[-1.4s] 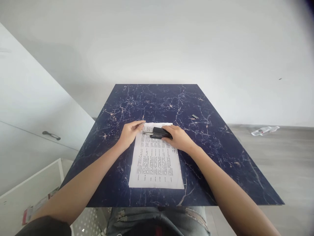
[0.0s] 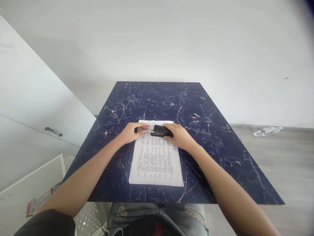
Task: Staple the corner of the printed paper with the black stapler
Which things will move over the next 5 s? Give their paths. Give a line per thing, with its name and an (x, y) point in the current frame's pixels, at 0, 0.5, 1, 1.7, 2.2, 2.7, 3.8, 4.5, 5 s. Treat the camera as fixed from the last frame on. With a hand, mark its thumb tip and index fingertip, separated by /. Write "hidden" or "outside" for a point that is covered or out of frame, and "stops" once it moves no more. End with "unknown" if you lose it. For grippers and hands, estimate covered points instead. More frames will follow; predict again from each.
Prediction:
black stapler with orange button: (162, 132) (162, 134) (159, 137) (146, 147) (179, 148) (205, 149) (205, 149) (172, 148) (120, 148)
printed paper sheets: (156, 153) (156, 153) (156, 153) (156, 154) (187, 156) (213, 157) (213, 157) (181, 158) (127, 156)
left hand: (146, 133)/(150, 127) (149, 137)/(154, 130) (152, 140)/(155, 134) (133, 114)/(135, 119) (135, 116)/(137, 121) (138, 118)/(137, 124) unknown
right hand: (165, 136)/(162, 128) (161, 138)/(160, 131) (158, 142)/(157, 134) (148, 150)/(148, 147) (181, 151)/(174, 141) unknown

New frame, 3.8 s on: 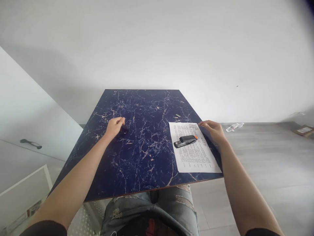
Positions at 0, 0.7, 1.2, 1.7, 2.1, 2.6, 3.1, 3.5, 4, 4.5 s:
black stapler with orange button: (186, 141) (160, 144) (113, 148) (115, 148) (115, 148) (115, 148) (116, 149) (139, 140) (168, 125) (165, 126)
printed paper sheets: (192, 147) (168, 150) (121, 155) (119, 155) (119, 155) (119, 155) (121, 156) (139, 154) stops
silver strip of staples: (178, 115) (178, 115) (178, 115) (174, 115) (149, 113) (108, 117) (109, 120) stops
right hand: (203, 124)/(201, 127) (158, 149)/(154, 143) (109, 156)/(114, 149) (172, 115)/(173, 112) (148, 114)/(147, 111) (105, 119)/(106, 117) (119, 151)/(118, 149) (142, 140)/(140, 138) (170, 126)/(169, 125) (161, 124)/(158, 124)

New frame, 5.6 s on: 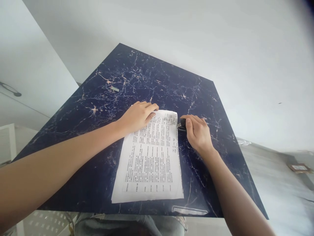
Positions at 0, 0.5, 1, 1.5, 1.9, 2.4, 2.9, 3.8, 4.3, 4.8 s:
black stapler with orange button: (187, 125) (187, 126) (186, 125) (186, 125) (186, 126) (187, 127) (196, 119) (168, 127) (168, 130) (168, 130)
printed paper sheets: (151, 154) (151, 154) (151, 154) (151, 154) (151, 154) (151, 154) (151, 154) (164, 144) stops
left hand: (154, 114)/(159, 112) (154, 114)/(159, 112) (155, 114)/(159, 112) (154, 114)/(159, 112) (155, 114)/(159, 112) (154, 114)/(159, 113) (154, 114)/(157, 114) (161, 141)/(165, 116) stops
right hand: (188, 119)/(180, 120) (186, 120)/(180, 122) (185, 120)/(180, 123) (186, 120)/(180, 122) (184, 120)/(178, 123) (179, 123)/(176, 122) (194, 121)/(193, 113) (171, 132)/(171, 127) unknown

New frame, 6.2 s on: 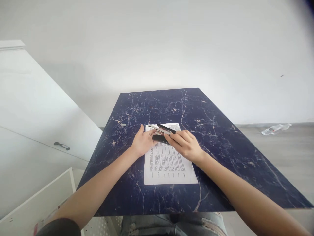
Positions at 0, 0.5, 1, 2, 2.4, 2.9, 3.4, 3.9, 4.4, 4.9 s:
black stapler with orange button: (166, 134) (170, 128) (164, 140) stops
silver strip of staples: (123, 125) (123, 125) (123, 125) (124, 124) (124, 124) (145, 127) (149, 136) (149, 137) (150, 137) hidden
silver strip of staples: hidden (148, 130) (158, 140) (184, 122) (202, 121) (196, 118) stops
left hand: (144, 122)/(160, 131) (147, 125)/(151, 125) (158, 142)/(160, 140) (133, 124)/(135, 124) (122, 126)/(126, 125) (145, 125)/(149, 124) (149, 140)/(147, 137) (150, 140)/(148, 139) (149, 141)/(148, 140) (144, 138)/(146, 136)
right hand: (174, 139)/(163, 138) (177, 131)/(172, 128) (163, 144)/(164, 141) (185, 124)/(187, 123) (205, 118)/(204, 118) (201, 121)/(198, 120) (200, 123)/(196, 121) (199, 123)/(195, 122) (198, 124)/(195, 123) (172, 143)/(168, 133)

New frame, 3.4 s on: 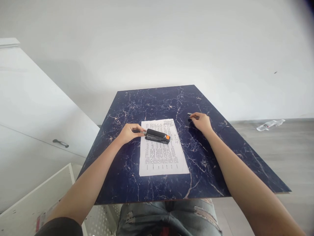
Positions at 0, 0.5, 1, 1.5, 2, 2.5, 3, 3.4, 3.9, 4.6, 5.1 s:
black stapler with orange button: (158, 136) (158, 136) (158, 136) (158, 136) (158, 137) (158, 137) (193, 137) (198, 137) stops
printed paper sheets: (161, 147) (161, 147) (161, 147) (161, 147) (161, 147) (163, 147) (196, 148) (202, 149) stops
left hand: (145, 135)/(142, 132) (145, 135)/(143, 134) (145, 136)/(144, 135) (140, 133)/(142, 131) (148, 136)/(153, 135) (145, 126)/(146, 127) (146, 127)/(147, 128) (147, 128)/(147, 128) (146, 129)/(147, 129) (146, 130)/(147, 130) (96, 113)/(95, 115)
right hand: (194, 119)/(190, 117) (193, 119)/(190, 118) (192, 120)/(189, 119) (165, 137)/(162, 128) (161, 140)/(161, 140) (161, 143)/(157, 136) (192, 144)/(189, 135) (223, 113)/(217, 122) (214, 120)/(217, 127) (214, 120)/(217, 128) (217, 119)/(215, 126)

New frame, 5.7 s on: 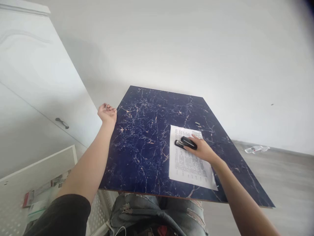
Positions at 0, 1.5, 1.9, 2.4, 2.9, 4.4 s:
black stapler with orange button: (186, 144) (139, 143) (139, 143) (139, 143) (139, 143) (160, 145)
printed paper sheets: (190, 156) (139, 154) (139, 154) (139, 154) (139, 154) (165, 158)
silver strip of staples: (198, 124) (153, 114) (131, 113) (133, 116) stops
left hand: (104, 103)/(104, 106) (107, 105)/(108, 106) (108, 105)/(108, 106) (108, 104)/(109, 106) (108, 104)/(109, 106) (159, 127)/(160, 125)
right hand: (185, 147)/(182, 141) (154, 116)/(152, 112) (133, 117)/(129, 112) (171, 127)/(165, 123) (168, 126)/(164, 123) (159, 146)/(155, 138)

